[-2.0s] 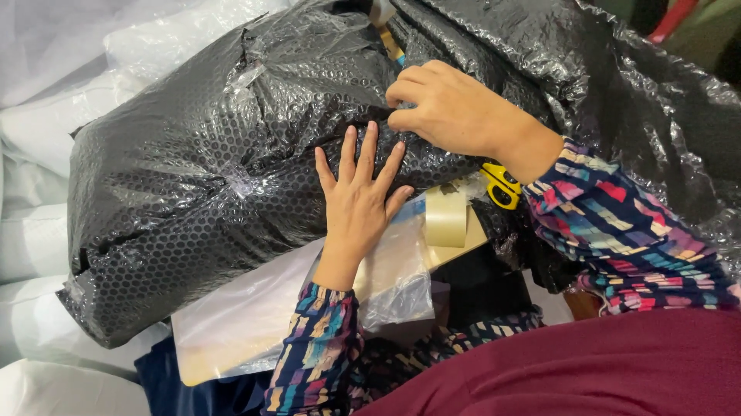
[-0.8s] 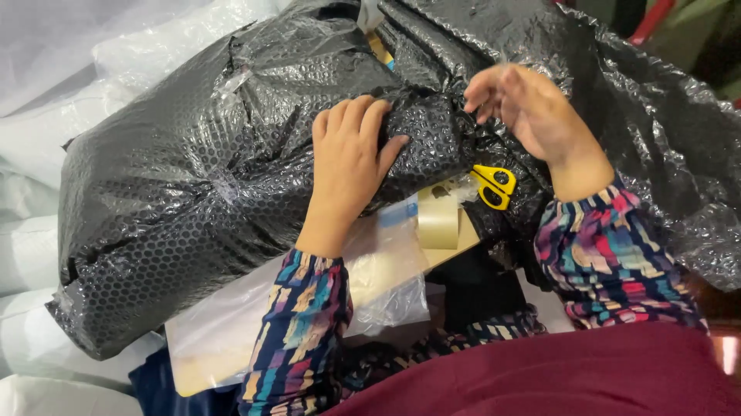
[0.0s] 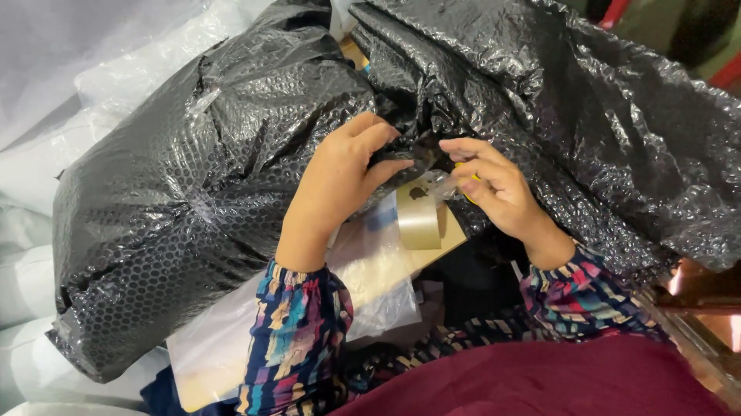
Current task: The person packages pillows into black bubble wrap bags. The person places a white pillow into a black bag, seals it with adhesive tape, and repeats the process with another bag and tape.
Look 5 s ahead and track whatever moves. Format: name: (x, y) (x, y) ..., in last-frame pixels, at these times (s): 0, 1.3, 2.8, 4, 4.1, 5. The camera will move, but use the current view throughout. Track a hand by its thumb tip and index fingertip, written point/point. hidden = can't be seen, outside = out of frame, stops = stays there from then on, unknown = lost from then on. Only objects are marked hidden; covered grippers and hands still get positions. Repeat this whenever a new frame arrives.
pillow wrapped in black bubble wrap: (220, 185) (210, 192) (207, 197) (197, 203) stops
short strip of clear tape: (440, 185) (401, 185) (382, 130) (354, 85) (350, 87) (353, 105)
left hand: (404, 162)/(396, 136) (368, 175)/(364, 156) (348, 102)/(331, 111) (394, 156)/(370, 121) stops
right hand: (457, 183)/(448, 179) (412, 179)/(413, 181) (398, 126)/(369, 119) (374, 80)/(371, 84) (371, 81)/(364, 79) (363, 99)/(366, 103)

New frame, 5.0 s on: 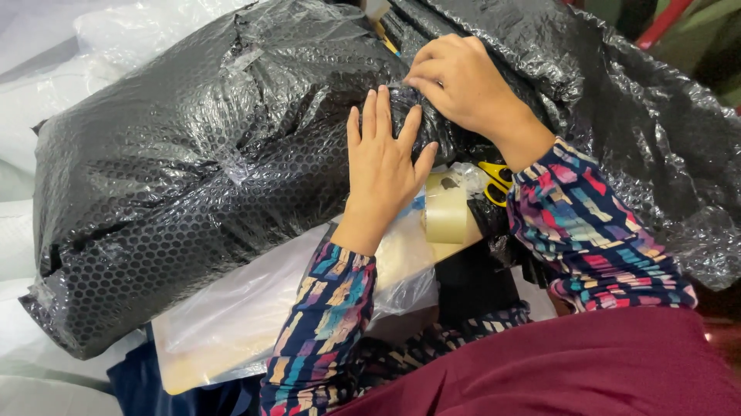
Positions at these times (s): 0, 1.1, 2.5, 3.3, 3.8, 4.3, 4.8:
roll of clear packing tape: (446, 210) (446, 210) (446, 210) (475, 209) (502, 69) (468, 54) (423, 72)
left hand: (434, 143)/(416, 105) (432, 144)/(414, 116) (441, 153)/(417, 102) (497, 221)/(508, 176) (451, 186)/(448, 141) (357, 199)/(334, 154) (202, 304)/(183, 292)
right hand: (409, 80)/(409, 86) (412, 113)/(405, 96) (445, 98)/(426, 72) (490, 236)/(516, 218) (495, 120)/(496, 91) (479, 79)/(466, 66) (429, 69)/(419, 64)

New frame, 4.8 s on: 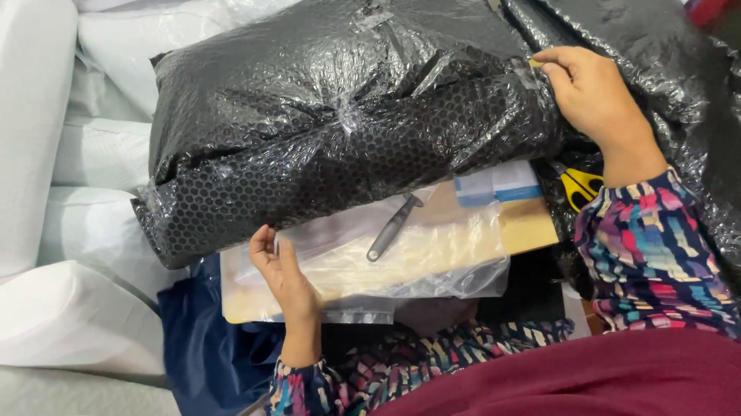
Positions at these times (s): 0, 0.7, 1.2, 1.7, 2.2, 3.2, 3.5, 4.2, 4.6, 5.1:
pillow wrapped in black bubble wrap: (342, 118) (339, 115) (341, 113) (339, 113) (360, 100) (453, 113) (441, 115) (420, 117) (426, 120) (397, 128)
roll of clear packing tape: (537, 66) (567, 94) stops
left hand: (282, 243)/(265, 229) (290, 238)/(277, 240) (267, 214)/(277, 191) (268, 201)/(271, 190) (259, 200)/(262, 189) (317, 96)/(279, 74) (327, 107)/(286, 91) (288, 91)/(267, 105) (280, 71)/(279, 97) (250, 19)/(229, 10)
right hand: (548, 63)/(535, 57) (528, 28)/(513, 35) outside/(462, 32) (458, 10)/(455, 27) outside (672, 185)/(649, 157) outside outside outside (500, 42)/(508, 33)

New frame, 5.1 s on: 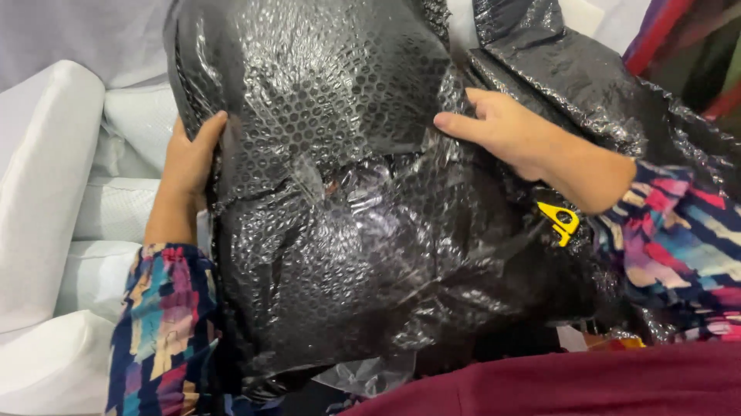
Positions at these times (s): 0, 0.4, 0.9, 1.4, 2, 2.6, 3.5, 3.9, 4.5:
pillow wrapped in black bubble wrap: (365, 191) (335, 161) (387, 110) (365, 153) (349, 170) stops
roll of clear packing tape: hidden (511, 161) (511, 161) (511, 161) (504, 174) (497, 185) (572, 211) (582, 203) (547, 240)
left hand: (231, 113)/(215, 103) (223, 10)/outside (393, 140)/(363, 84) (395, 232)/(380, 184) (343, 261)/(317, 223) (272, 221)/(297, 175) (490, 246)/(490, 226) (478, 226)/(481, 217) (469, 225)/(497, 210)
right hand: (440, 121)/(451, 109) (428, 222)/(431, 185) (363, 236)/(385, 192) (490, 192)/(503, 181) (494, 176)/(509, 161) (513, 199)/(531, 164) (590, 234)/(633, 199) (599, 229)/(631, 193) (553, 273)/(595, 224)

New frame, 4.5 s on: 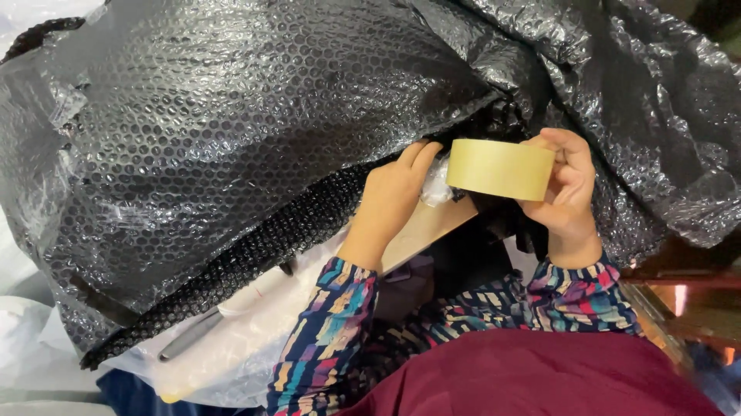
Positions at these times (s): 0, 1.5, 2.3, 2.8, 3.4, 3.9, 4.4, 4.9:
pillow wrapped in black bubble wrap: (237, 150) (237, 150) (237, 150) (237, 150) (249, 138) (240, 153) (232, 159) (229, 171)
roll of clear packing tape: (500, 170) (522, 98) (528, 82) outside (506, 9) (393, 92) stops
left hand: (409, 170)/(436, 144) (459, 163)/(453, 130) (441, 136)/(445, 125) (443, 164)/(458, 151) (293, 213)/(259, 154) (163, 282)/(113, 236) (111, 286)/(104, 244) (123, 314)/(96, 267)
right hand: (512, 201)/(549, 132) (542, 107)/(560, 54) (553, 75)/(557, 56) outside (441, 37)/outside (292, 162)/(237, 177) (315, 153)/(255, 166) (249, 295)/(234, 293)

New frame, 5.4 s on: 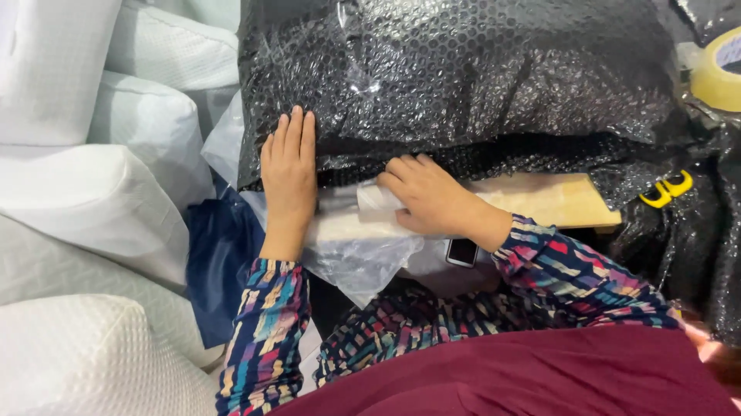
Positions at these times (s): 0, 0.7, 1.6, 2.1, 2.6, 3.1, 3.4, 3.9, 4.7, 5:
pillow wrapped in black bubble wrap: (457, 75) (457, 75) (450, 70) (455, 73) (458, 73) (454, 68) (454, 57) (453, 50) (454, 75) (451, 87)
white lint roller with gray handle: (377, 196) outside (676, 22) stops
left hand: (299, 145)/(310, 116) (306, 172)/(312, 124) (394, 206)/(377, 165) (438, 184)/(433, 156) (409, 172)/(413, 163) (266, 162)/(247, 119) (259, 150)/(249, 125) (261, 172)/(251, 135) (409, 155)/(417, 134) (422, 174)/(417, 143)
right hand: (403, 214)/(387, 183) outside (405, 146)/(380, 132) (422, 131)/(396, 118) (423, 134)/(397, 122) (419, 134)/(395, 122) (422, 134)/(395, 123) (421, 137)/(395, 127) (423, 160)/(418, 140) (472, 192)/(476, 171)

